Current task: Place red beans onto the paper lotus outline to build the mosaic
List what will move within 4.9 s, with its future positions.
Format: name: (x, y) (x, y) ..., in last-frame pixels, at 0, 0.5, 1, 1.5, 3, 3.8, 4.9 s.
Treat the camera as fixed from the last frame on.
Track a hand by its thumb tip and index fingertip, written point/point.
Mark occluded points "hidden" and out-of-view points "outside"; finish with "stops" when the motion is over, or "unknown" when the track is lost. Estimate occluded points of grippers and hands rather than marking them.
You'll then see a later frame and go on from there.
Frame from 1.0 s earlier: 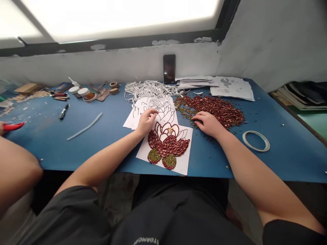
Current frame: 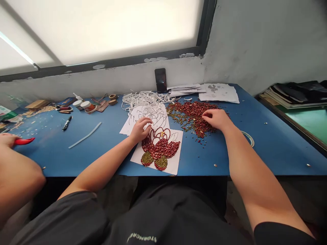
small red bean: hidden hidden (193, 132) (195, 129) (170, 138) (170, 139) hidden
right hand: (203, 117)/(200, 118) (198, 136)/(197, 134) (196, 133)/(193, 134) (196, 129)/(195, 132) (171, 138)/(170, 140) stops

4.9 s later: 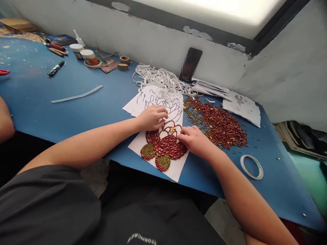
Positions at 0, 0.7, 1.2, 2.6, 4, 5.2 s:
right hand: (182, 138)/(180, 141) (189, 138)/(183, 141) (192, 139)/(183, 141) (202, 136)/(191, 136) (194, 138)/(192, 141) (212, 129)/(209, 129)

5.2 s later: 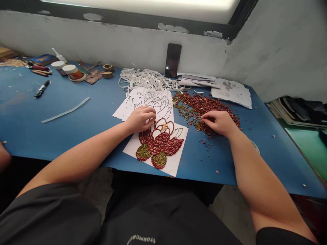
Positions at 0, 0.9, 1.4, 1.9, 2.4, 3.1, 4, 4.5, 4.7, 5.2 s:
small red bean: hidden hidden (196, 135) (177, 133) (173, 133) (172, 132) hidden hidden hidden hidden
small red bean: hidden hidden hidden hidden hidden hidden hidden (202, 143) (199, 138) (174, 132)
right hand: (203, 119)/(200, 120) (206, 141)/(206, 142) (199, 136)/(198, 138) (178, 132)/(180, 136) (173, 133)/(174, 136) (174, 132)/(173, 134) (209, 143)/(211, 142) (204, 143)/(205, 145) (199, 138)/(201, 139) (173, 133)/(173, 134)

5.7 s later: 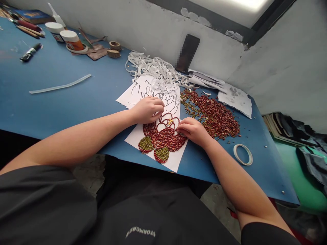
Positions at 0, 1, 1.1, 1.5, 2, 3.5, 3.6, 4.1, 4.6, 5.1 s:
right hand: (177, 129)/(177, 131) (181, 127)/(176, 131) (181, 127)/(176, 131) (180, 127)/(177, 130) (213, 144)/(214, 144) (180, 128)/(178, 130) (179, 129)/(177, 130) (182, 128)/(178, 130) (197, 126)/(195, 128) (209, 143)/(209, 144)

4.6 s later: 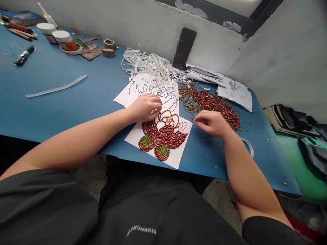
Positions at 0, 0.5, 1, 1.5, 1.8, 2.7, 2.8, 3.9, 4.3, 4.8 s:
small red bean: hidden hidden hidden (189, 126) (182, 124) (179, 125) (179, 125) hidden hidden hidden
right hand: (196, 122)/(195, 124) (209, 139)/(209, 140) (211, 136)/(209, 138) (191, 126)/(190, 129) (183, 124)/(182, 127) (181, 125)/(179, 127) (181, 125)/(178, 127) (184, 127)/(177, 128) (185, 127)/(178, 128) (184, 128)/(178, 130)

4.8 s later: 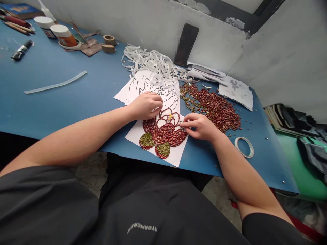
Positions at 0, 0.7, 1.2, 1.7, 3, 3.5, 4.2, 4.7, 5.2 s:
small red bean: hidden hidden hidden (195, 121) (180, 121) (181, 120) stops
right hand: (185, 127)/(179, 129) (198, 124)/(196, 126) (211, 141)/(207, 143) (198, 124)/(198, 127) (182, 120)/(184, 121) stops

